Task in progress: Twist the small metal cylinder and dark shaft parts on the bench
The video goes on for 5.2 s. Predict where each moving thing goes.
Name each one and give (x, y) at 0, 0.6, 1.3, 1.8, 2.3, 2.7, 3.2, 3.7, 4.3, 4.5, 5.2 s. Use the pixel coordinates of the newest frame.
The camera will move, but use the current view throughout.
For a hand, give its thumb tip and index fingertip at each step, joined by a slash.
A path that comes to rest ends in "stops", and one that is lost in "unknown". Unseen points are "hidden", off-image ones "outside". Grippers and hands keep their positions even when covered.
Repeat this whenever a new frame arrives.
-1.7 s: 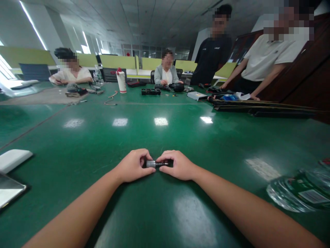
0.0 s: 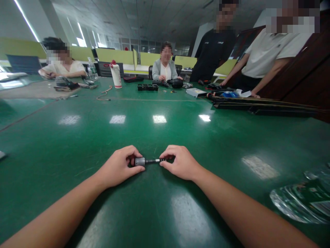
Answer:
left hand: (144, 168)/(141, 161) (146, 171)/(143, 165) (145, 173)/(142, 167) stops
right hand: (161, 163)/(159, 161) (157, 168)/(150, 162) (152, 173)/(149, 168) (153, 174)/(152, 169) (158, 170)/(157, 168) (159, 171)/(158, 168) (163, 169)/(162, 167) (164, 168)/(164, 167) (158, 175)/(148, 164) (156, 174)/(149, 167) (153, 174)/(149, 169)

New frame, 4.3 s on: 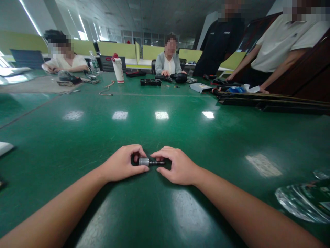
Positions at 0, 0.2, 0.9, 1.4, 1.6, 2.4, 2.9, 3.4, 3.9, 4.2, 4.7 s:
right hand: (160, 170)/(151, 159) (159, 169)/(151, 161) (155, 169)/(151, 164) (156, 169)/(153, 164) (156, 169)/(155, 164) (165, 163)/(165, 162) (165, 164)/(164, 162) (160, 166)/(151, 159) (158, 165)/(150, 159) (157, 166)/(152, 163) (157, 168)/(152, 163)

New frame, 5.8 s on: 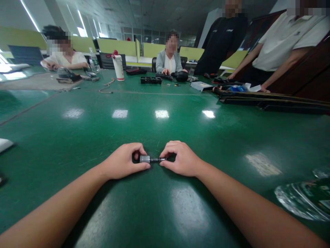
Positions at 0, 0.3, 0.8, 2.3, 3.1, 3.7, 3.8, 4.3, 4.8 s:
right hand: (161, 164)/(161, 161) (167, 160)/(166, 158) (164, 162)/(162, 158) (157, 167)/(155, 163) (162, 163)/(161, 161) (167, 161)/(165, 160) (164, 161)/(163, 160) (161, 166)/(151, 155) (158, 168)/(154, 159)

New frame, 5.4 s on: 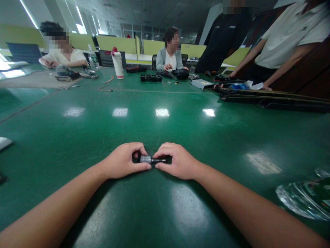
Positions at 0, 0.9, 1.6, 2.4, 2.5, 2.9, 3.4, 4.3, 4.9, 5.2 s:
right hand: (156, 166)/(153, 161) (157, 165)/(154, 162) (156, 167)/(154, 162) (163, 162)/(162, 160) (167, 158)/(165, 156) (167, 157)/(165, 156) (160, 161)/(155, 155) (154, 165)/(152, 159) (154, 166)/(153, 161) (154, 165)/(153, 161)

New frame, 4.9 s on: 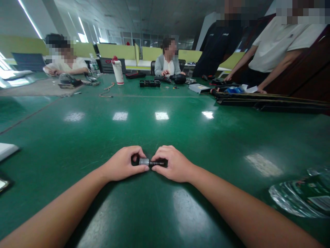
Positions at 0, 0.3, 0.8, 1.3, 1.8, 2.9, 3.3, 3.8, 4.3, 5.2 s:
right hand: (153, 169)/(152, 164) (153, 168)/(152, 164) (156, 167)/(155, 164) (159, 166)/(158, 163) (161, 166)/(160, 164) (160, 165)/(153, 159) (159, 167)/(152, 159) (157, 168)/(152, 161) (155, 168)/(151, 162) (154, 168)/(151, 163)

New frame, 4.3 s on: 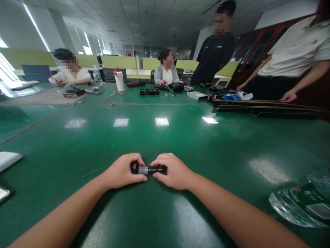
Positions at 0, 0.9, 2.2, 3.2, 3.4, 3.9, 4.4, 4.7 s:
right hand: (155, 176)/(150, 169) (153, 176)/(150, 171) (157, 175)/(158, 171) (161, 175)/(150, 163) (160, 176)/(150, 164) (155, 178)/(151, 170) (154, 177)/(151, 171) (155, 177)/(153, 172)

